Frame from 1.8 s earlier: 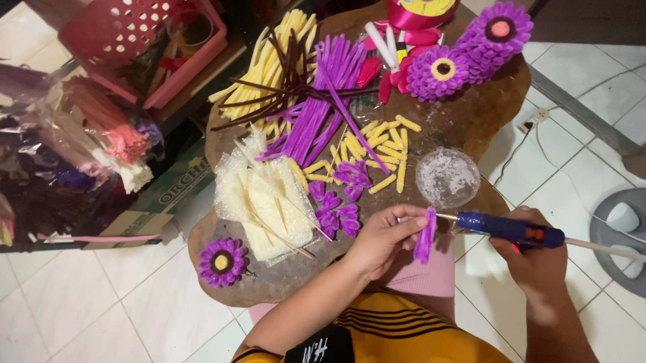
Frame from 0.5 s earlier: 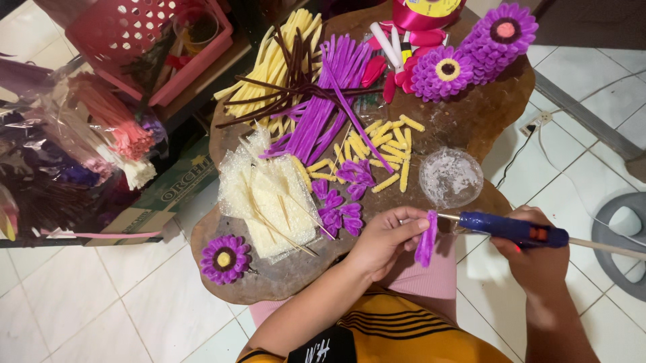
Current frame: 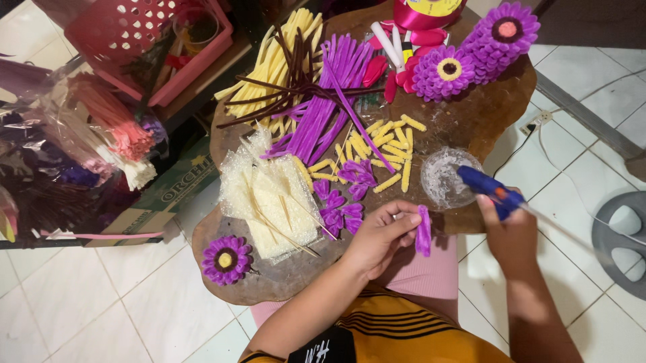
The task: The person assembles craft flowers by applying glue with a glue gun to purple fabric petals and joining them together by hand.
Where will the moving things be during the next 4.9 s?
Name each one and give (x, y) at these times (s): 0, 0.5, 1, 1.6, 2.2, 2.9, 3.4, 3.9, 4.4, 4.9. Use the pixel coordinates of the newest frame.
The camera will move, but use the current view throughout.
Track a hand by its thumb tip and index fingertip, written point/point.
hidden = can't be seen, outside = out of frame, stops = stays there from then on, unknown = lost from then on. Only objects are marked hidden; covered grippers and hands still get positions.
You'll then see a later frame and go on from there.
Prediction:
blue glue gun: (492, 191) (478, 190) stops
purple pipe-cleaner petal: (423, 231) (414, 226) (412, 233) (416, 241) (421, 244) (420, 241) (417, 236) (412, 235) (401, 235) (401, 238)
left hand: (416, 218)/(419, 218) (406, 214)/(411, 210) (406, 220)/(407, 217) (409, 230)/(410, 227) (417, 239)/(417, 229) (419, 238)/(417, 229) (413, 235)/(412, 233) (409, 234)/(408, 234) (404, 226)/(401, 221) (402, 231)/(401, 224)
right hand: (482, 198)/(489, 200) (480, 219)/(506, 201) (421, 254)/(422, 242) (432, 261)/(422, 249) (427, 239)/(433, 239) (421, 230)/(430, 229) (419, 229)/(425, 229) (417, 230)/(419, 226) (410, 229)/(409, 222) (407, 236)/(408, 221)

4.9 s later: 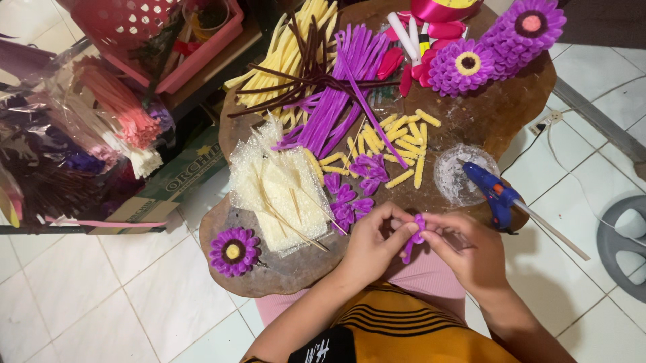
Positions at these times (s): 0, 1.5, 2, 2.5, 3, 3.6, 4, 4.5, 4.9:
purple pipe-cleaner petal: (415, 235) (416, 259) (419, 262) (426, 239) (423, 245) (428, 249) (433, 253) (421, 253) (411, 245)
left hand: (417, 228)/(415, 221) (420, 229)/(415, 233) (427, 248)/(430, 247) (430, 250)/(425, 238) (391, 214)/(397, 222) (389, 233)/(386, 222) (429, 270)/(425, 226) (445, 269)/(427, 240) (433, 256)/(413, 235)
right hand: (420, 233)/(422, 218) (431, 243)/(451, 237) (438, 238)/(448, 237) (438, 243)/(446, 215) (438, 238)/(438, 235) (445, 241)/(444, 239) (446, 253)/(445, 247) (439, 251)/(433, 247) (432, 256)/(441, 227)

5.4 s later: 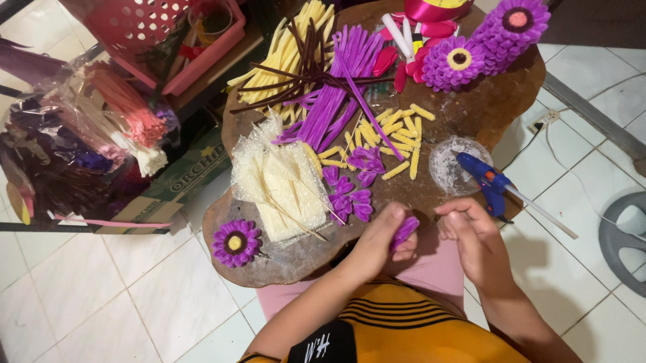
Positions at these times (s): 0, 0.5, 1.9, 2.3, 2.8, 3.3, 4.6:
blue glue gun: (487, 176) (487, 176) (487, 176) (487, 176) (487, 176) (487, 176) (519, 177)
purple pipe-cleaner petal: (405, 232) (406, 241) (426, 238) (427, 236) (429, 240) (419, 226) (410, 219)
left hand: (395, 210)/(413, 221) (409, 214)/(419, 224) (413, 221)/(420, 220) (416, 225)/(421, 223) (423, 239)/(426, 231) (415, 221)/(415, 209) (405, 221)/(406, 215)
right hand: (455, 215)/(437, 211) (420, 226)/(418, 225) (429, 258)/(423, 250) (443, 245)/(433, 227) (433, 237)/(444, 205) (453, 234)/(461, 214) (526, 192)/(529, 186)

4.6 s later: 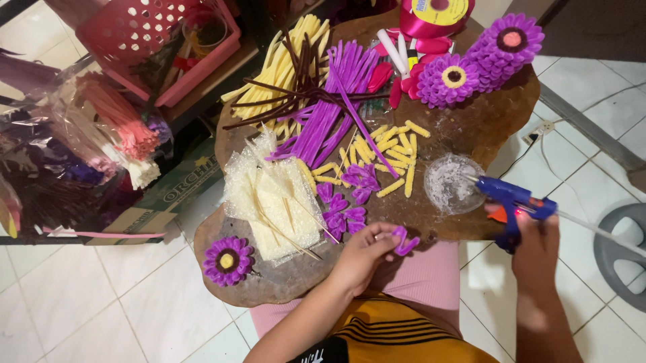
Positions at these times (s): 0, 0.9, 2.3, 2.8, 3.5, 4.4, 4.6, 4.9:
blue glue gun: (515, 201) (510, 239) (478, 199) stops
purple pipe-cleaner petal: (405, 241) (432, 243) (401, 231) (409, 238) (405, 241) stops
left hand: (400, 243)/(401, 236) (424, 241)/(429, 235) (392, 231)/(388, 221) (400, 236)/(395, 225) (399, 244)/(392, 236) (404, 247)/(400, 241) stops
right hand: (522, 214)/(524, 207) (506, 253)/(523, 229) (470, 211)/(490, 192) (468, 250)/(474, 247) (415, 241)/(422, 239) (414, 245)/(419, 243) (413, 247)/(417, 242) (409, 249)/(412, 244)

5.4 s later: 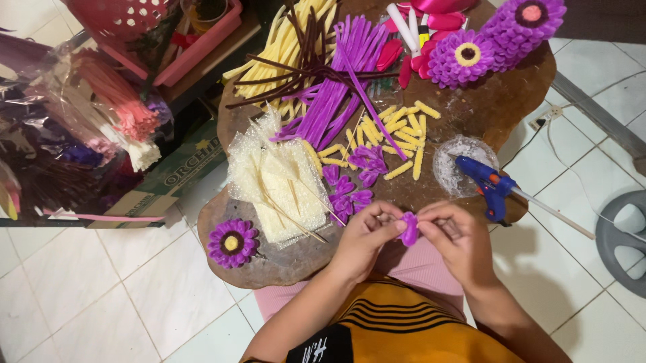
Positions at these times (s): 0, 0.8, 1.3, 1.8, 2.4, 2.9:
purple pipe-cleaner petal: (409, 229) (409, 232) (413, 207) (396, 200) (411, 221) (413, 225)
left hand: (407, 224)/(406, 214) (407, 220)/(408, 211) (418, 217)/(417, 212) (406, 207)/(414, 207) (409, 232)/(402, 242) (413, 242)/(405, 232)
right hand: (419, 223)/(419, 218) (421, 225)/(418, 220) (425, 217)/(430, 214) (422, 219)/(413, 207) (407, 233)/(408, 209) (423, 216)/(421, 214)

